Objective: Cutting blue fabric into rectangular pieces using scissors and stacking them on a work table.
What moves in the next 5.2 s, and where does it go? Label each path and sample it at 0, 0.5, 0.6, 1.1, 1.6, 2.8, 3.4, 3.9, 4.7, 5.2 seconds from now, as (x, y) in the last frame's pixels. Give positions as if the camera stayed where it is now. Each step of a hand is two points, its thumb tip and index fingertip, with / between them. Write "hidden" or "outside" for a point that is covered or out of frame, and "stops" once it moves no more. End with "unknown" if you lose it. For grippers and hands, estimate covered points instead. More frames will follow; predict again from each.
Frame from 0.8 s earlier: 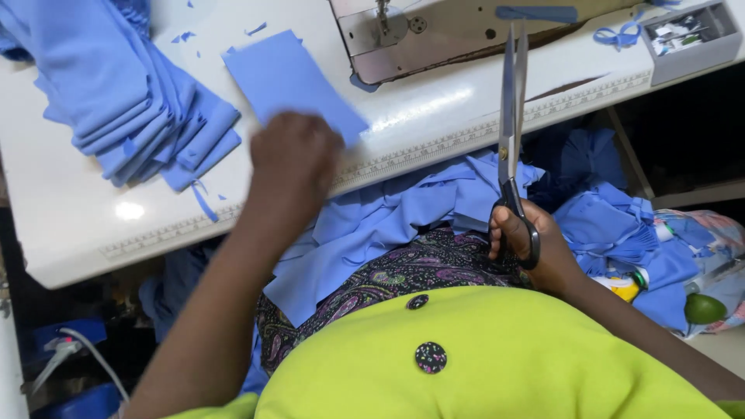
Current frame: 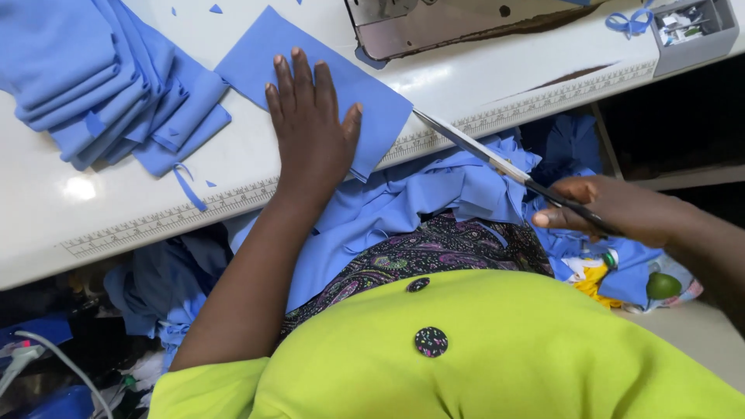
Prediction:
black-handled scissors: (510, 171) (472, 144) (471, 146) (466, 146) (434, 126) (410, 116) (349, 84) (354, 93) (509, 156) (506, 171)
rectangular blue fabric piece: (320, 95) (322, 103) (322, 103) (322, 105) (324, 110) (323, 113) (322, 113) (331, 119) (346, 128) (369, 142)
left hand: (361, 107)/(323, 60) (402, 150)/(326, 74) (402, 151)/(326, 75) (338, 109)/(277, 54) (362, 136)/(289, 65) (359, 138)/(275, 68) (322, 103)/(271, 60) (325, 106)/(273, 59) (295, 63)/(278, 75) (314, 85)/(310, 78)
right hand: (533, 220)/(561, 221) (481, 200)/(525, 189) (480, 200)/(529, 192) (484, 202)/(531, 196) (452, 183)/(499, 168) (433, 175)/(479, 158) (375, 141)/(424, 125) (381, 147)/(427, 137) (497, 219)/(510, 224) (497, 236)/(543, 225)

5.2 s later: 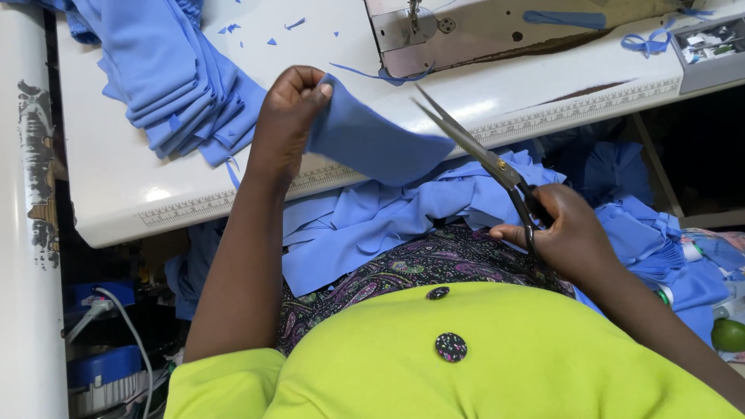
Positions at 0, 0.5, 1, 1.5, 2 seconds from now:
black-handled scissors: (497, 168) (465, 174) (487, 155) (518, 134) (548, 100)
rectangular blue fabric piece: (372, 137) (364, 192) (199, 73) hidden hidden
left hand: (328, 89)/(326, 84) (361, 162)/(359, 156) (226, 69)/(221, 59) (263, 161)/(263, 155) (292, 223)/(296, 215)
right hand: (493, 232)/(540, 224) (483, 231)/(527, 212) (490, 219)/(527, 218) (527, 183)/(536, 187) (488, 152)/(491, 137)

